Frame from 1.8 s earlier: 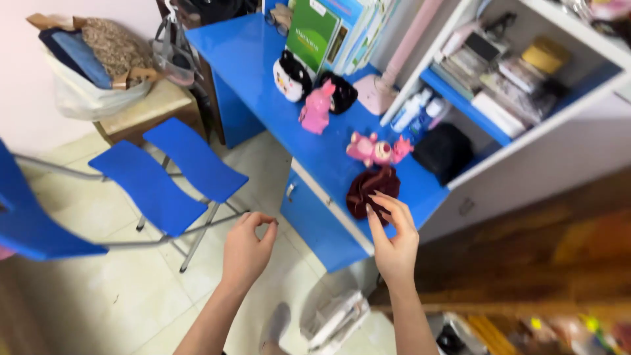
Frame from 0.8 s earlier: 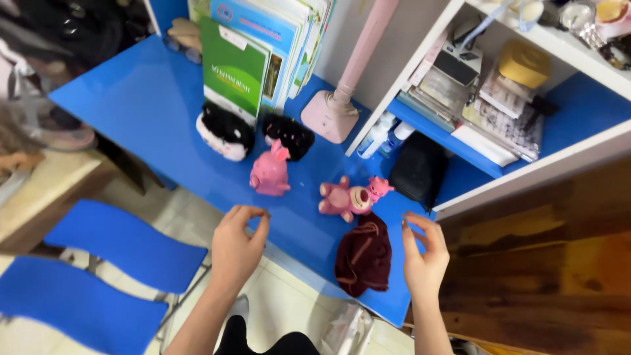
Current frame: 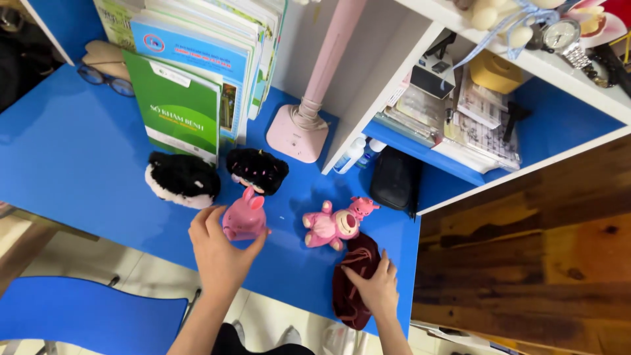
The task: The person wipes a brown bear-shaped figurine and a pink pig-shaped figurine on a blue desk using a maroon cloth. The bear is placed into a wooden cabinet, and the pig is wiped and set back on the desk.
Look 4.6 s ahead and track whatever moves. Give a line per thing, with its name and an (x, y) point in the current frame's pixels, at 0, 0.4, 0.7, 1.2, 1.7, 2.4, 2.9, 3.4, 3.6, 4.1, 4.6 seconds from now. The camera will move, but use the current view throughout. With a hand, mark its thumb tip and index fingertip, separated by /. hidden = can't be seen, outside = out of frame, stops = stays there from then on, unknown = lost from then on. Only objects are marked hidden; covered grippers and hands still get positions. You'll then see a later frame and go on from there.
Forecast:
pink plastic rabbit-like figurine: (245, 217) (248, 213) (249, 212) (250, 217) (246, 223) (242, 228) (241, 230) (241, 228) (241, 230) (247, 229) (246, 230)
maroon cloth: (353, 280) (352, 279) (355, 285) (346, 271) (268, 210) (253, 221) (251, 223) (260, 221) (259, 230) (277, 237) (274, 237)
left hand: (265, 231)/(223, 207) (271, 227)/(228, 195) (271, 228)/(234, 196) (270, 233)/(242, 204) (253, 240)/(240, 208) (255, 237)/(233, 208) (255, 240)/(234, 218) (249, 245)/(234, 214) (252, 243)/(235, 216) (254, 247)/(235, 216) (253, 250)/(235, 216)
right hand: (344, 268)/(385, 251) (344, 270)/(371, 252) (359, 273)/(370, 265) (350, 265)/(350, 251) (254, 212)/(261, 177) (236, 196)/(238, 184) (232, 207)/(237, 185) (232, 213)/(247, 188) (235, 211)/(248, 193) (255, 205)/(263, 203) (246, 207)/(253, 210)

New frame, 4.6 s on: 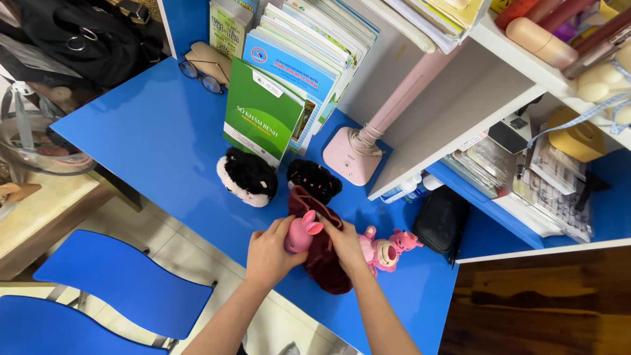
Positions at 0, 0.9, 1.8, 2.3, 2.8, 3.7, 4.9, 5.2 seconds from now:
pink plastic rabbit-like figurine: (301, 234) (302, 235) (303, 237) (294, 251) stops
maroon cloth: (321, 247) (324, 254) (343, 279) (359, 291) (365, 307) (194, 307) (214, 318) (209, 319)
left hand: (306, 254)/(295, 218) (306, 255)/(296, 217) (320, 261)/(294, 213) (324, 300)/(320, 271) outside/(346, 314) (188, 318)/(173, 352) (197, 278)/(170, 330) (174, 283)/(144, 338)
right hand: (309, 212)/(312, 216) (318, 231)/(322, 243) (357, 267)/(348, 262) (386, 286)/(375, 280) (394, 299)/(379, 284) (209, 248)/(212, 267) (239, 301)/(268, 314) (246, 301)/(267, 311)

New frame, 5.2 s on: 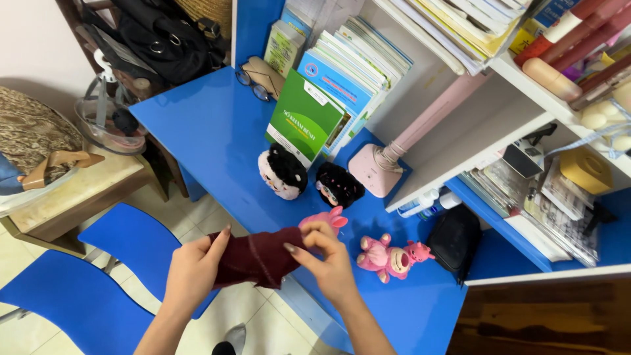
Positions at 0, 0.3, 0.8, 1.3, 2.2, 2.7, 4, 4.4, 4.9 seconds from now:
pink plastic rabbit-like figurine: (321, 223) (321, 223) (321, 223) (321, 223) (336, 232) hidden (345, 222) (333, 228) (337, 225)
maroon cloth: (256, 258) (259, 263) (262, 258) (251, 240) (290, 229) (296, 226) (300, 223) (291, 227) (292, 228)
left hand: (229, 229)/(203, 266) (230, 237)/(213, 271) (255, 274)/(240, 242) (251, 245)/(245, 226) (340, 213)/(331, 219) (338, 233)/(334, 223) (335, 220)/(332, 200) (327, 204)/(322, 212) (331, 212)/(323, 211)
right hand: (290, 247)/(305, 258) (281, 242)/(288, 251) (270, 225)/(284, 240) (261, 228)/(261, 215) (312, 245)/(333, 214) (325, 232)/(330, 220) (329, 221)/(327, 214) (319, 236)/(331, 218) (317, 231)/(331, 216)

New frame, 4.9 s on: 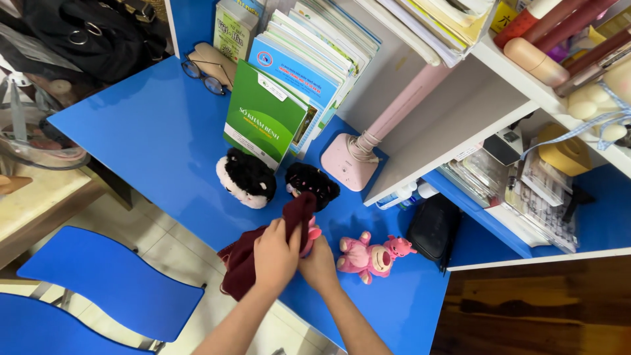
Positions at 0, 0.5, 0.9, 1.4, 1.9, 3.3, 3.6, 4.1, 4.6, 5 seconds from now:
pink plastic rabbit-like figurine: (310, 237) (298, 240) (300, 241) (297, 245) (313, 260) (350, 282) (351, 286) (350, 291) (347, 290) (339, 274)
maroon cloth: (256, 250) (262, 249) (260, 251) (258, 257) (267, 263) (298, 296) (300, 299) (308, 324) (305, 315) (306, 304)
left hand: (299, 227)/(292, 225) (278, 223)/(279, 226) (277, 228)/(277, 247) (271, 236)/(273, 256) (281, 235)/(290, 247) (308, 241)/(303, 274) (311, 245)/(329, 255) (318, 248)/(344, 261) (307, 244)/(332, 259) (307, 246)/(329, 256)
right hand: (286, 250)/(301, 228) (280, 259)/(299, 225) (284, 262)/(293, 234) (277, 254)/(292, 234) (298, 266)/(310, 241) (348, 289)/(348, 260) (363, 285)/(349, 259) (382, 284)/(350, 256) (374, 284)/(350, 253) (367, 253)/(362, 237)

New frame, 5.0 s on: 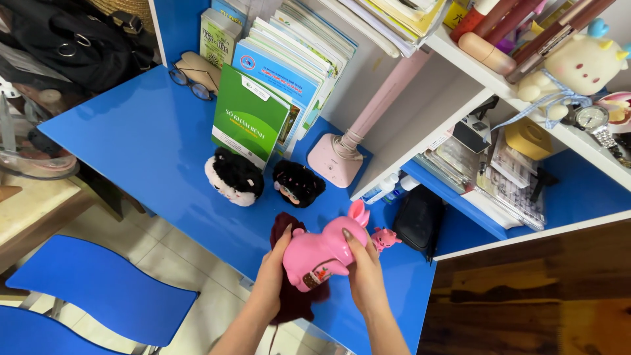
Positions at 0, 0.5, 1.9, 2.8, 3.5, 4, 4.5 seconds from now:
pink plastic rabbit-like figurine: (321, 253) (332, 260) (333, 264) (348, 240) (361, 243) (323, 253) (365, 258)
maroon cloth: (291, 281) (288, 246) (297, 301) (304, 283) (280, 254) (267, 255) (305, 204)
left hand: (289, 226)/(312, 237) (296, 226)/(310, 238) (299, 232)/(306, 228) (286, 227)/(310, 240) (259, 212)/(273, 212) (246, 211)/(269, 237) (327, 199)/(324, 209)
right hand: (347, 233)/(343, 221) (344, 256)/(348, 227) (355, 262)/(356, 223) (345, 236)/(377, 219) (366, 230)/(385, 222) (311, 245)/(333, 243) (360, 252)/(382, 244)

